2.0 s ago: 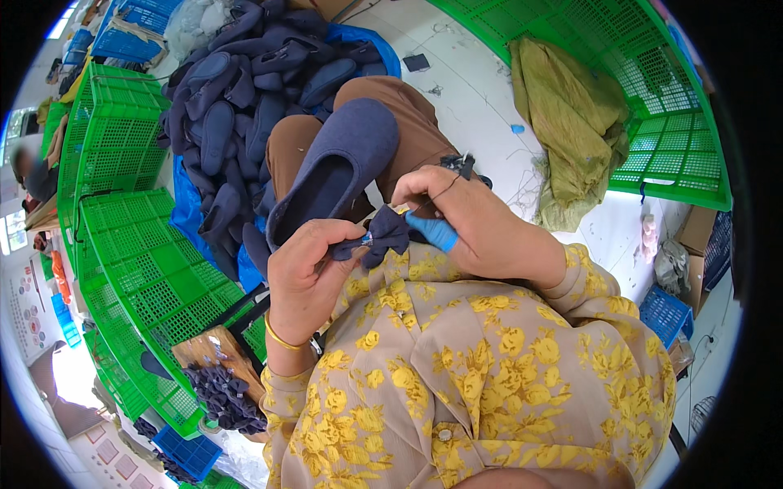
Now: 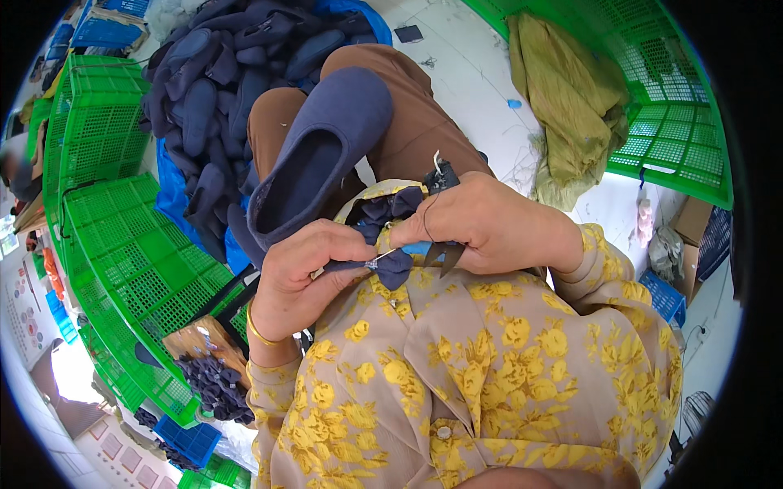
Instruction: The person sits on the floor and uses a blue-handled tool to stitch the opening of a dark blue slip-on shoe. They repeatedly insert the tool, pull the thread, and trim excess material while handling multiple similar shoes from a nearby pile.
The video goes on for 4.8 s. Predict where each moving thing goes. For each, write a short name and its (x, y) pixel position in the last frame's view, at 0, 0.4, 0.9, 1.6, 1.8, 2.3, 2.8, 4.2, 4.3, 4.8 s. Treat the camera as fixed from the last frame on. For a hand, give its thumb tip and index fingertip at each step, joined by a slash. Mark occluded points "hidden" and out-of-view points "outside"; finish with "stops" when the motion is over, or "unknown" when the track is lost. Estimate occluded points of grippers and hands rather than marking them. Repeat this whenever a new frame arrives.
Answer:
dark blue fabric bow: (382, 265) (385, 271) (389, 277) (396, 279) (399, 279) (394, 261) (380, 227) (372, 235) (383, 233) (378, 229)
black thread snips: (447, 226) (447, 241) (440, 249) (445, 251) (440, 256) (431, 225) (502, 177) (419, 194) (427, 186) (420, 182)
sewing needle with dark thread: (384, 254) (387, 261) (386, 267) (393, 270) (395, 270) hidden hidden hidden hidden hidden
left hand: (355, 273)/(366, 255) (361, 277)/(369, 261) (364, 277)/(376, 262) (381, 275)/(389, 266) (384, 276)/(390, 266) (380, 261)/(384, 248) (361, 235)/(368, 221) (375, 219)/(375, 206) stops
right hand: (443, 249)/(401, 244) (450, 259)/(404, 256) (446, 258)/(408, 265) (440, 269)/(397, 264) (436, 271)/(405, 270) (432, 247)/(402, 240) (484, 204)/(437, 195) (394, 231)/(373, 230) (393, 232)/(377, 222) (404, 223)/(380, 220)

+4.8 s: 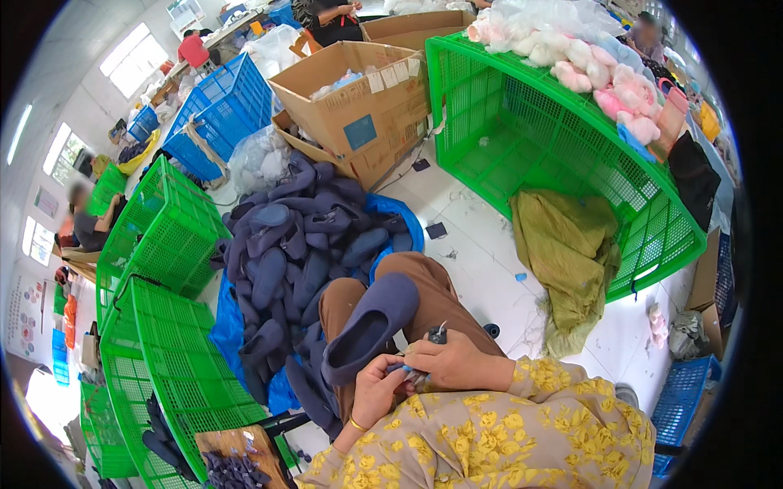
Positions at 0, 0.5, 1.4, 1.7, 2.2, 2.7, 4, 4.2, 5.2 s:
dark blue fabric bow: (407, 372) (408, 364) (407, 304) (404, 317) (401, 322) (400, 323) (396, 334) stops
black thread snips: (434, 341) (500, 283) (437, 309) (434, 317) (431, 318) (425, 319) (429, 335) stops
sewing needle with dark thread: hidden (472, 315) hidden hidden hidden hidden (406, 331) stops
left hand: (405, 366)/(408, 360) (400, 366)/(403, 365) (402, 333)/(389, 325) (402, 351)/(394, 339) (383, 333)/(389, 333) (388, 324)/(390, 331) (390, 335)/(395, 331) stops
right hand: (425, 368)/(409, 363) (482, 288)/(476, 289) (423, 313)/(421, 304) (416, 325)/(416, 319) (417, 330)/(414, 323) (425, 327)/(410, 318) (428, 344)/(415, 333) (429, 342)/(416, 334) (418, 339)/(413, 319)

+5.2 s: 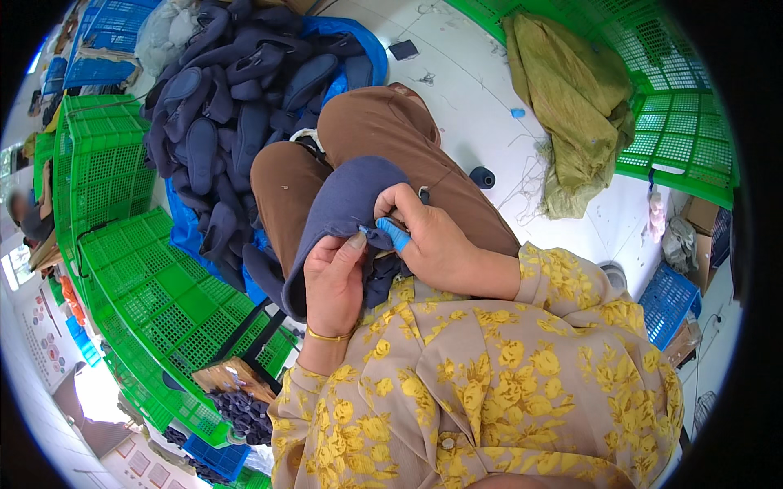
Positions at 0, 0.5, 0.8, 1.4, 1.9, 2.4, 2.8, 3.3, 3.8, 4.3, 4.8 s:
dark blue fabric bow: (362, 232) (352, 230) (363, 234) (375, 232) (375, 232) (369, 219) (378, 213) (389, 219) (386, 214) (371, 201) (378, 224)
black thread snips: (403, 220) (385, 216) (424, 123) (427, 224) (421, 228) (404, 232) (394, 235) (413, 197) (408, 186) (388, 204) (372, 227)
sewing needle with dark thread: (371, 226) (375, 227) (378, 227) (383, 228) (381, 228) (385, 222) (388, 217) (391, 211) hidden hidden hidden
left hand: (355, 239)/(360, 220) (364, 241)/(369, 229) (363, 241)/(370, 234) (369, 236)/(375, 230) (370, 238)/(376, 222) (375, 233)/(374, 235) (384, 239)/(379, 235) (371, 228)/(376, 226) (374, 218)/(384, 219) (372, 223)/(379, 219) (373, 226)/(378, 212)
right hand: (394, 230)/(383, 202) (376, 215)/(367, 215) (395, 122)/(386, 123) (432, 229)/(396, 220) (426, 231)/(407, 226) (420, 235)/(415, 230) (419, 234)/(408, 229) (430, 195)/(393, 202) (413, 194)/(390, 201) (386, 215)/(363, 174) (389, 231)/(373, 227)

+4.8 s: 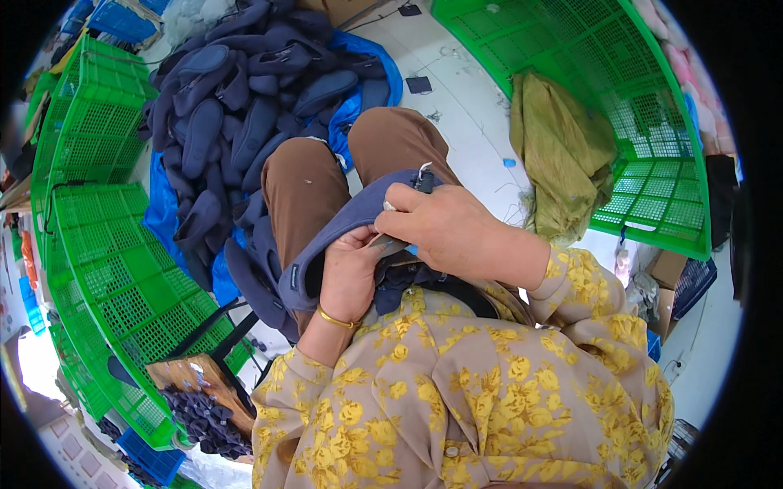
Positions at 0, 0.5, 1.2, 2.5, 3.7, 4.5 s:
dark blue slip-on shoe: (346, 222) (337, 232) (297, 226) (310, 229) stops
dark blue fabric bow: (400, 232) (406, 257) (332, 285) (341, 296) stops
black thread snips: (396, 232) (429, 204) (373, 232) (372, 271) (373, 277) (378, 276)
sewing needle with dark thread: hidden hidden (331, 240) (342, 287) stops
left hand: (390, 234)/(397, 222) (394, 236)/(392, 248) (339, 292)/(317, 268) (336, 304)/(326, 290) (339, 301)/(330, 289) (340, 300)/(332, 288)
right hand: (411, 239)/(399, 233) (391, 213)/(381, 212) (348, 250)/(347, 248) (370, 280)/(348, 279) (382, 277)/(349, 283) (390, 279)/(350, 282)

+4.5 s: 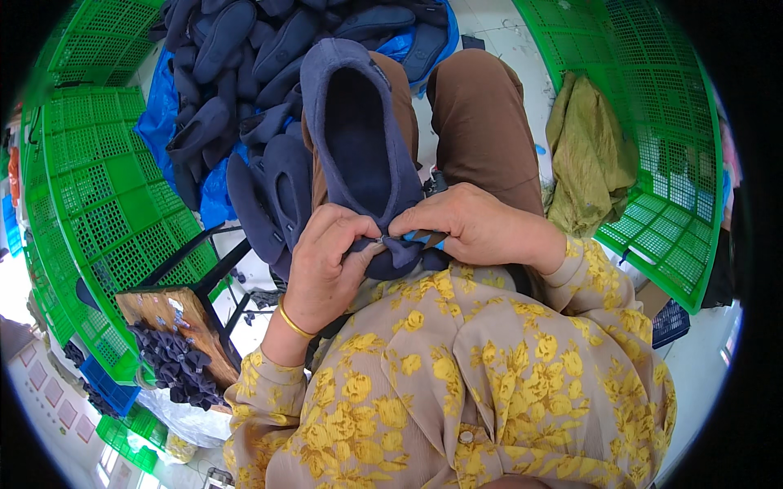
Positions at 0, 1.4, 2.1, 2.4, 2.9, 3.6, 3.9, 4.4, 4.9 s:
dark blue slip-on shoe: (363, 156) (357, 159) (352, 158) (350, 161) (354, 160) (352, 159) stops
dark blue fabric bow: (387, 246) (369, 250) (365, 246) (376, 236) (380, 236) (370, 239) (375, 236) stops
black thread snips: (428, 231) (403, 227) (422, 209) (459, 190) (432, 221) (393, 227) (408, 219) stops
sewing needle with dark thread: (385, 236) hidden hidden hidden (389, 221) (381, 224) (378, 225) stops
left hand: (374, 249)/(373, 233) (369, 253)/(371, 236) (363, 248)/(365, 232) (372, 246)/(363, 234) (370, 245)/(363, 237) (364, 243)/(361, 234) stops
right hand: (438, 236)/(395, 230) (415, 237)/(390, 223) (404, 240)/(385, 244) (421, 195)/(419, 194) (419, 229)/(406, 219) (421, 229)/(399, 221) (423, 216)/(388, 213) (413, 213)/(381, 215) (413, 213)/(382, 213)

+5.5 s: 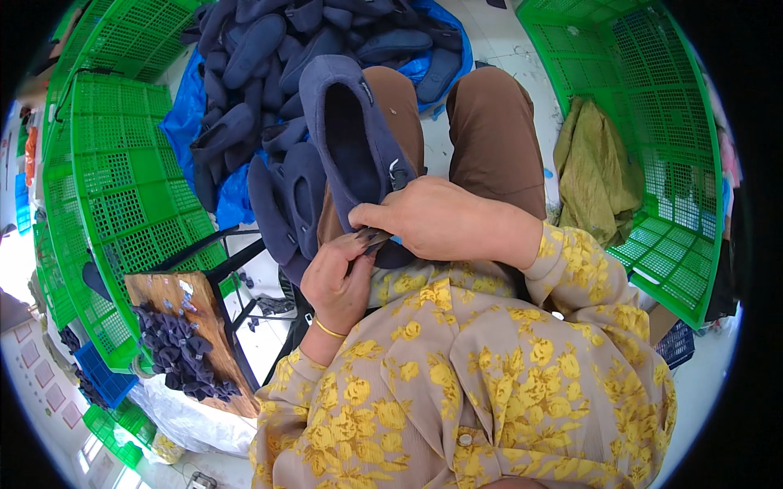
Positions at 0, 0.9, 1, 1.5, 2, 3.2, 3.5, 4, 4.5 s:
dark blue slip-on shoe: (360, 156) (368, 160) (368, 158) (368, 156) (366, 156) (362, 153) (361, 148) (353, 137) (370, 161)
dark blue fabric bow: (366, 241) (394, 226) (392, 227) (392, 225) (388, 228) (385, 228) (386, 226) (387, 223) (388, 219)
black thread snips: (379, 227) (449, 150) (441, 191) (423, 230) (406, 231) (406, 224) (398, 216) (386, 202) (441, 168)
sewing needle with dark thread: hidden hidden hidden (398, 225) hidden (374, 221) (373, 225) hidden hidden
left hand: (368, 246)/(361, 244) (374, 244)/(376, 231) (374, 244)/(376, 231) (374, 241)/(375, 231) (371, 243)/(378, 232) (376, 247)/(382, 236) (380, 247)/(385, 238) (381, 246)/(391, 238) (362, 216)/(370, 193)
right hand: (401, 226)/(368, 217) (410, 176)/(399, 169) (413, 202)/(400, 196) (436, 230)/(416, 228) (417, 234)/(413, 228) (410, 235)/(399, 211) (396, 226)/(381, 207) (378, 202)/(371, 198) (407, 171)/(396, 175)

